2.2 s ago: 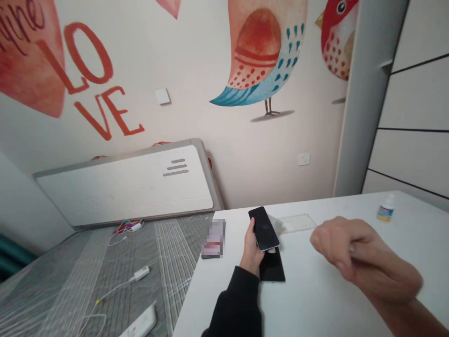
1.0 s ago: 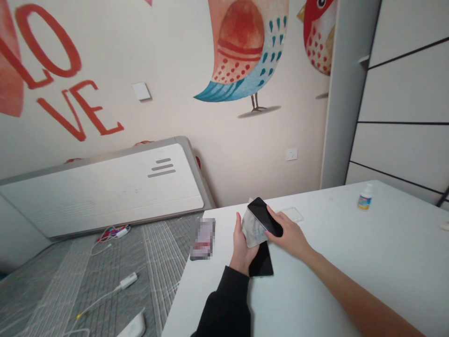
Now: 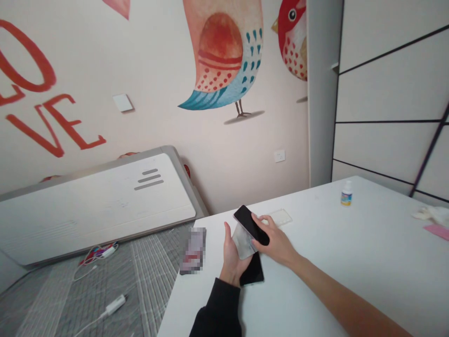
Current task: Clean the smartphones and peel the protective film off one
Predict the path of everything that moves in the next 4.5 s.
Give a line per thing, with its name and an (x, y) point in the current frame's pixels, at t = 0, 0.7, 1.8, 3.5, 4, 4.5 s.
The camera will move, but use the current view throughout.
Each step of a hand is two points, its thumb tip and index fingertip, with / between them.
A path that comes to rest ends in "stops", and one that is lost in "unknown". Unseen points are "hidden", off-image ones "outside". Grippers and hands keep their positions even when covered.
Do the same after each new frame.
pink-backed smartphone: (251, 226) (262, 219) (290, 237) (263, 253) (299, 260) (329, 256)
gray cleaning cloth: (243, 241) (250, 237) (276, 221) hidden hidden (241, 312)
left hand: (230, 221)/(250, 216) (238, 221)/(258, 218) (298, 236)/(284, 217) unknown
right hand: (254, 240)/(253, 214) (269, 218)/(259, 221) (298, 207)/(279, 203) (257, 232)/(253, 221) (284, 234)/(286, 227) (308, 231)/(306, 225)

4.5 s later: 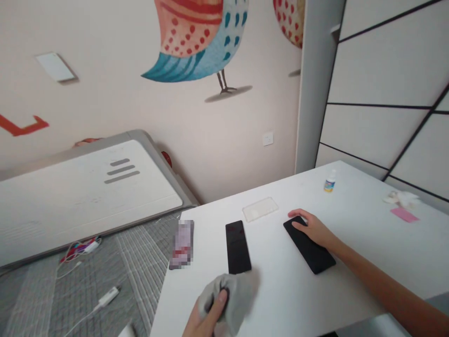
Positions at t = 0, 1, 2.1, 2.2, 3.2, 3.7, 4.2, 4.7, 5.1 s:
pink-backed smartphone: (309, 244) (311, 225) (256, 239) (256, 240) (259, 245) (260, 248) (257, 245) (245, 265) outside
gray cleaning cloth: (230, 300) (218, 264) stops
clear phone case: (260, 209) (273, 220) (244, 238) (244, 238) (258, 246) (259, 249) (255, 246) hidden hidden
left hand: (227, 278)/(226, 276) (268, 239)/(258, 222) (260, 263)/(260, 233) (254, 254)/(260, 235) (255, 254)/(273, 250) (269, 276)/(275, 254) (265, 268)/(271, 252) (244, 292)/(241, 278) outside
right hand: (292, 223)/(290, 216) (304, 204)/(300, 201) (251, 214)/(254, 206) (252, 213)/(252, 208) (262, 209)/(246, 221) (261, 209)/(243, 223) (263, 207)/(241, 220) (249, 231)/(238, 227) (219, 271)/(215, 258)

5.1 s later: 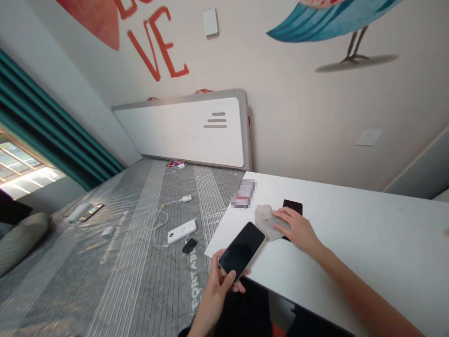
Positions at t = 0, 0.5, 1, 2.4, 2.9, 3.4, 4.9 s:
pink-backed smartphone: (242, 251) (243, 255) (242, 267) (247, 246) (274, 210) stops
black smartphone: (292, 210) (292, 210) (292, 210) (292, 210) (292, 210) (301, 238) (292, 256)
gray cleaning cloth: (269, 222) (289, 214) (256, 246) (376, 255) (371, 260) (390, 266) (306, 233)
left hand: (235, 267)/(226, 252) (237, 274)/(230, 255) (246, 284)/(232, 257) (246, 262)/(234, 246) (271, 228)/(266, 210) (294, 264)/(294, 234) (288, 281)/(273, 237)
right hand: (275, 224)/(272, 214) (285, 222)/(285, 220) (244, 283)/(238, 255) (399, 256)/(386, 248) (397, 261)/(385, 245) (414, 263)/(401, 264) (297, 261)/(288, 240)

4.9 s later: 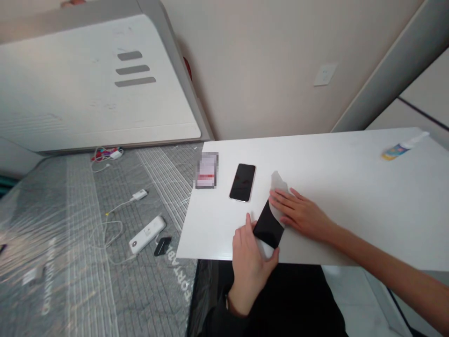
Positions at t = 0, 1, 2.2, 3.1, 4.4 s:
black smartphone: (271, 225) (272, 222) (279, 208) (273, 218) (268, 228)
gray cleaning cloth: (279, 195) (282, 199) (266, 226) (285, 192) (270, 209)
right hand: (277, 230)/(265, 213) (278, 247)/(268, 212) (275, 258)/(259, 219) (284, 237)/(274, 204) (276, 251)/(258, 220)

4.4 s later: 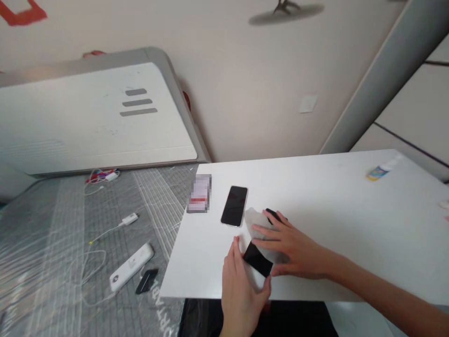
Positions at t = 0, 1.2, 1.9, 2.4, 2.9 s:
black smartphone: (262, 252) (264, 247) (270, 226) stops
gray cleaning cloth: (262, 231) (273, 222) (264, 244) (263, 256) (263, 259)
right hand: (269, 281)/(250, 244) (271, 256)/(261, 231) (277, 285)/(259, 240) stops

